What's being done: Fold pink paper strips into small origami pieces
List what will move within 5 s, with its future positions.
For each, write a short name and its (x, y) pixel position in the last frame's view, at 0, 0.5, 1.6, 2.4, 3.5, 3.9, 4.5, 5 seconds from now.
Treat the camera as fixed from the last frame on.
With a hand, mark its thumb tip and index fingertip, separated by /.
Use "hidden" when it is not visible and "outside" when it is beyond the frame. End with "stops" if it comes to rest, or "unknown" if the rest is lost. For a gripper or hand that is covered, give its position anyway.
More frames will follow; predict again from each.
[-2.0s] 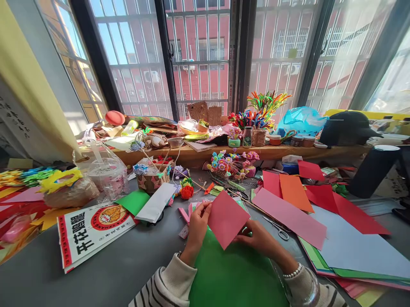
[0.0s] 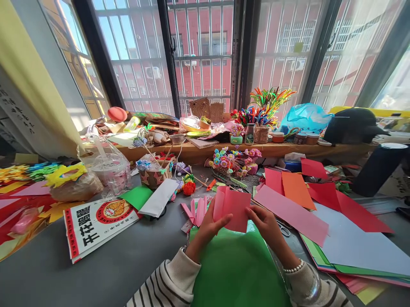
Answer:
pink paper sheet with centre crease: (233, 209) (236, 209) (248, 180) (252, 194) (253, 199) (252, 194) (253, 244) (258, 242)
left hand: (231, 215)/(227, 196) (223, 208)/(222, 201) (228, 172)/(235, 171) (240, 179)/(242, 178) (243, 182)/(246, 181) (243, 183)/(245, 182) (252, 211)/(253, 216) (252, 206)/(257, 211)
right hand: (246, 210)/(243, 216) (253, 204)/(263, 189) (249, 172)/(244, 169) (251, 181)/(245, 180) (254, 181)/(247, 183) (254, 183)/(248, 183) (260, 211)/(263, 221) (262, 206)/(266, 218)

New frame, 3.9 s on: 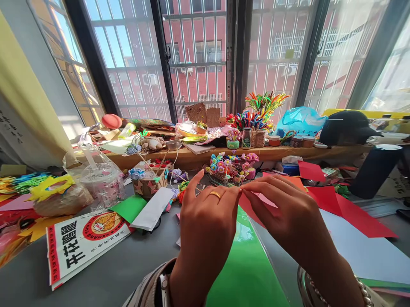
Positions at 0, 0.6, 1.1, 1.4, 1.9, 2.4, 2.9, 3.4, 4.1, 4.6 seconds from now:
pink paper sheet with centre crease: (249, 206) (251, 266) (257, 264) (256, 254) (256, 259) (254, 249) (256, 256) (256, 255) (247, 243) (250, 207)
left hand: (239, 194)/(241, 192) (248, 227)/(250, 230) (248, 220)/(254, 226) (245, 217)/(249, 221) (248, 220)/(249, 225) (244, 209)/(249, 211) (247, 222)/(247, 221) (242, 218)/(245, 223) (238, 213)/(240, 215) (211, 185)/(206, 170)
right hand: (250, 195)/(244, 194) (258, 226)/(261, 237) (260, 221)/(264, 233) (258, 222)/(259, 230) (259, 228)/(261, 235) (253, 207)/(255, 221) (260, 220)/(261, 228) (259, 218)/(258, 226) (263, 217)/(277, 224) (271, 194)/(276, 197)

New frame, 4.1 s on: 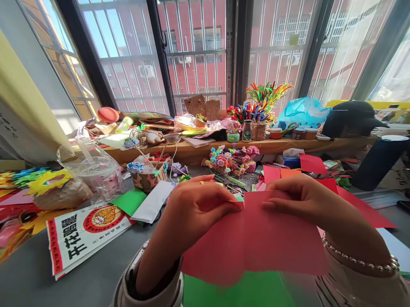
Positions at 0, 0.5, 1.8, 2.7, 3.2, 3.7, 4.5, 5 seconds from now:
pink paper sheet with centre crease: (247, 236) (250, 199) (246, 164) (243, 167) (244, 170) (237, 162) (235, 161) (238, 163)
left hand: (238, 206)/(240, 208) (209, 177)/(204, 163) (211, 167)/(209, 163) (217, 169)/(212, 162) (213, 168)/(212, 163) (212, 164)/(208, 160) (210, 164)/(203, 158) (209, 165)/(204, 160)
right hand: (264, 210)/(278, 216) (272, 187)/(278, 189) (288, 152)/(284, 153) (289, 154)/(285, 153) (282, 154)/(276, 154) (281, 159)/(277, 160) (275, 161)/(273, 161) (273, 161)/(270, 161)

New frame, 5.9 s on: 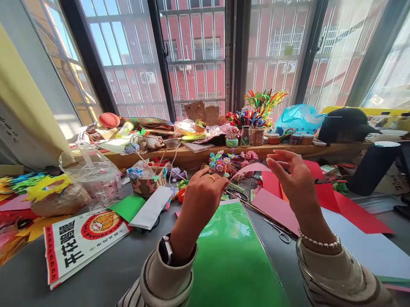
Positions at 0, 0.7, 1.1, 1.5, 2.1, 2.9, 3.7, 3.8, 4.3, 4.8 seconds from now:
pink paper sheet with centre crease: (251, 169) (238, 220) (243, 227) (241, 215) (244, 225) (245, 219) (246, 219) (246, 219) (245, 202) (245, 201)
left hand: (227, 184)/(229, 183) (235, 203)/(236, 202) (236, 207)/(240, 208) (236, 198)/(238, 201) (236, 199)/(235, 201) (235, 195)/(234, 196) (237, 194)/(234, 196) (236, 194)/(234, 197) (237, 189)/(236, 189) (235, 189)/(236, 190)
right hand: (269, 162)/(273, 153) (247, 195)/(241, 200) (249, 202)/(243, 206) (244, 198)/(238, 200) (240, 197)/(237, 202) (241, 192)/(237, 198) (241, 191)/(237, 196) (241, 191)/(237, 196) (244, 189)/(239, 189) (243, 188)/(239, 190)

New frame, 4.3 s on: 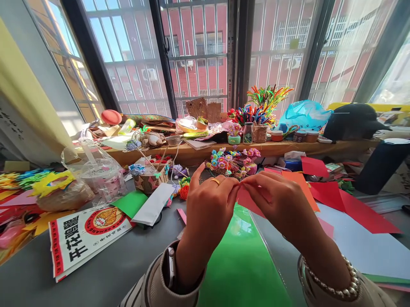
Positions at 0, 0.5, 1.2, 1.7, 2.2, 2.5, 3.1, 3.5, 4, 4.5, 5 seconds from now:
pink paper sheet with centre crease: (249, 200) (248, 198) (248, 200) (252, 241) (253, 243) (252, 244) (250, 245) (248, 255) (247, 253) (250, 200) (250, 198)
left hand: (240, 187)/(239, 186) (238, 186)/(239, 188) (239, 188)/(240, 189) (241, 209)/(241, 210) (241, 208)/(240, 209) (240, 228)/(238, 212) (238, 222)/(236, 210) (236, 226)/(236, 213) (235, 222)/(234, 206) (217, 177)/(220, 175) (216, 172)/(215, 170)
right hand: (248, 186)/(242, 187) (247, 185)/(242, 187) (248, 188)/(243, 190) (248, 207)/(244, 215) (250, 210)/(247, 215) (254, 215)/(256, 220) (258, 219)/(261, 220) (262, 223)/(265, 223) (266, 223)/(269, 220) (271, 196)/(271, 196) (272, 190)/(274, 196)

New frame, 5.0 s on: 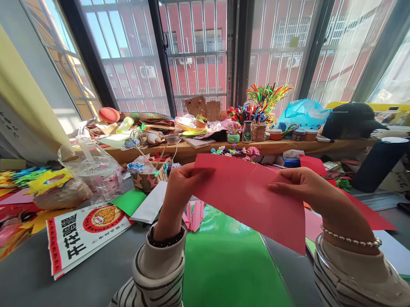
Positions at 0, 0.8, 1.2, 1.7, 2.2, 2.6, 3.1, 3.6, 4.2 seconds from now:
pink paper sheet with centre crease: (249, 196) (246, 180) (239, 174) (233, 175) (232, 173) (231, 170) (229, 174) (229, 175) (239, 170)
left hand: (215, 170)/(214, 168) (198, 157)/(206, 157) (234, 172)/(232, 161) (231, 170)/(227, 163) (231, 170)/(228, 163) (232, 170)/(232, 165) (227, 169)/(229, 168) (228, 169)/(229, 168) (237, 174)/(222, 154)
right hand: (271, 188)/(273, 194) (272, 180)/(271, 183) (265, 181)/(262, 181) (259, 182)/(254, 187) (256, 184)/(255, 194) (256, 184)/(250, 187) (251, 182)/(249, 191) (251, 183)/(248, 191) (257, 169)/(253, 172)

